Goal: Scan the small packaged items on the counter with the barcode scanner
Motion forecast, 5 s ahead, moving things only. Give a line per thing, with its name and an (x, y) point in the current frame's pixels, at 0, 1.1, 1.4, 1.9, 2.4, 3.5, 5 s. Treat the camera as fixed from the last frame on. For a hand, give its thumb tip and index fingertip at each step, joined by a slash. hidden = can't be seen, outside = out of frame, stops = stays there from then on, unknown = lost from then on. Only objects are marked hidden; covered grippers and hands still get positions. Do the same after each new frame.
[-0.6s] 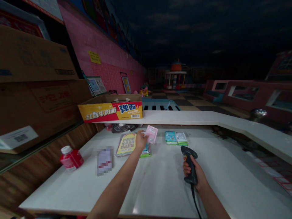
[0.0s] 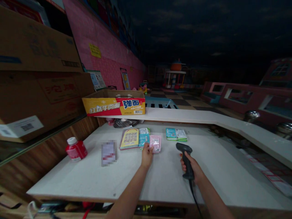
black barcode scanner: (186, 158) (188, 164) (193, 158) (193, 156) (193, 155) (192, 156) (193, 158)
pink packet: (155, 144) (156, 143) (158, 144) (174, 133) (180, 130) stops
blue packet: (143, 140) (143, 140) (143, 140) (143, 140) (143, 140) (143, 140) (152, 136)
left hand: (153, 146)/(152, 147) (154, 146)/(152, 147) (155, 146)/(154, 147) (173, 135)/(169, 136) (177, 131)/(176, 130) (169, 136)/(168, 131) (149, 140)/(147, 132)
right hand: (183, 151)/(181, 156) (184, 158)/(182, 161) (191, 152)/(188, 154) (193, 151)/(190, 154) (192, 150)/(188, 153) (192, 152)/(188, 154) (192, 153)/(189, 154)

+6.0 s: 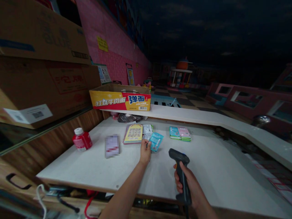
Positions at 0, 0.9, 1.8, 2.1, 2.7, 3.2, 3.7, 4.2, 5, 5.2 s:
black barcode scanner: (181, 170) (195, 159) (194, 158) (194, 158) (195, 159) (195, 160) (196, 160) (196, 160) (187, 173) (188, 172)
blue packet: (156, 141) (157, 141) (175, 127) stops
white packet: hidden hidden (156, 134) (156, 134) (156, 134) (156, 134) (158, 138) (160, 146) (157, 147) (157, 147)
left hand: (150, 141)/(148, 144) (151, 140)/(150, 143) (171, 127)/(171, 128) (171, 129)/(170, 130) (158, 134)/(158, 133) (153, 139)/(151, 139) (154, 141)/(151, 133) (157, 144)/(153, 144) stops
right hand: (179, 162)/(175, 168) (195, 153)/(190, 157) (195, 152)/(189, 155) (195, 151)/(189, 155) (195, 154)/(190, 156) (195, 154)/(191, 156) (195, 155)/(191, 156) (195, 155)/(190, 157) (182, 174)/(182, 177) (182, 172)/(182, 175)

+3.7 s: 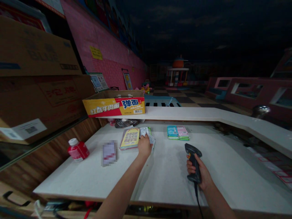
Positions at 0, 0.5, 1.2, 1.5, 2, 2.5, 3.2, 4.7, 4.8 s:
black barcode scanner: (194, 160) (194, 161) (183, 176) (184, 175) (189, 160) (191, 158) stops
white packet: (151, 141) (153, 150) (151, 150) (152, 151) (150, 149) (160, 140) (181, 126) (182, 129) (182, 129)
pink packet: hidden (148, 144) (148, 144) (148, 144) (148, 144) (148, 144) (148, 144) (153, 145) (153, 145)
left hand: (151, 145)/(148, 136) (153, 148)/(150, 147) (152, 148)/(150, 147) (152, 148)/(150, 146) (150, 146)/(147, 147) (155, 138)/(153, 140) (180, 129)/(177, 128) (150, 147)/(150, 141) (151, 149)/(149, 142)
right hand: (193, 154)/(189, 157) (193, 155)/(188, 157) (177, 177)/(179, 181) (178, 175)/(179, 178) (188, 155)/(184, 158) (192, 153)/(187, 156) (191, 150)/(187, 155) (190, 154)/(187, 156) (191, 154)/(188, 156)

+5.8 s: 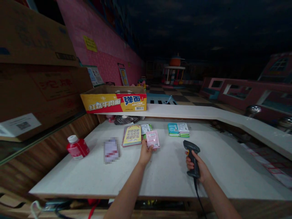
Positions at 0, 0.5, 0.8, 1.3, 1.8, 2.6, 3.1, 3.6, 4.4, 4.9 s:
black barcode scanner: (193, 156) (185, 166) (189, 169) (192, 154) (192, 151) (192, 150) (191, 151) stops
pink packet: (152, 140) (152, 140) (152, 140) (157, 142) (164, 137) (173, 126) stops
white packet: (146, 128) (146, 128) (146, 128) (146, 128) (146, 128) (146, 128) (146, 128) (146, 128) (153, 131) (156, 145)
right hand: (190, 151)/(186, 153) (180, 164)/(179, 167) (184, 166)/(182, 169) (191, 149)/(186, 152) (192, 146)/(188, 148) (191, 144)/(187, 147) (191, 146)/(187, 148) stops

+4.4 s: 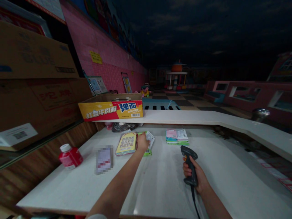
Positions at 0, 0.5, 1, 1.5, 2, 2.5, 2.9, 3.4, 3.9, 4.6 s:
black barcode scanner: (190, 162) (189, 164) (181, 178) (180, 187) (179, 182) (190, 164) stops
white packet: (150, 139) (151, 155) (154, 158) (153, 159) (153, 158) (154, 154) (163, 145) (180, 129) (182, 132) (181, 133)
left hand: (149, 142)/(147, 136) (146, 151)/(145, 152) (149, 153)/(150, 153) (148, 152)/(151, 152) (148, 152)/(150, 152) (151, 152)/(147, 148) (162, 145)/(157, 146) (178, 130)/(176, 130) (180, 134)/(178, 133) (160, 137)/(160, 135)
right hand: (188, 156)/(185, 159) (187, 158)/(184, 161) (175, 180)/(177, 179) (173, 193)/(178, 192) (173, 184)/(176, 185) (190, 160)/(185, 162) (191, 157)/(186, 160) stops

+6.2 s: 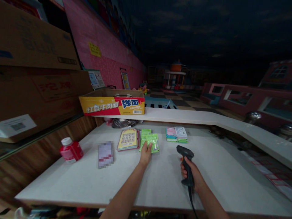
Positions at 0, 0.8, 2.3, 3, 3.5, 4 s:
black barcode scanner: (186, 162) (181, 173) (190, 157) (191, 159) stops
green packet: (152, 144) (152, 142) (171, 128) stops
green packet: (143, 142) (143, 142) (143, 142) (143, 142) (150, 143) (155, 148)
left hand: (152, 142)/(152, 142) (151, 143)/(152, 142) (169, 128)/(170, 131) (153, 144)/(151, 140) (150, 147)/(148, 144) (152, 147)/(152, 142)
right hand: (183, 157)/(181, 160) (175, 170)/(176, 174) (191, 152)/(185, 155) (191, 154)/(186, 156) (191, 154)/(186, 157) (192, 156)/(188, 157)

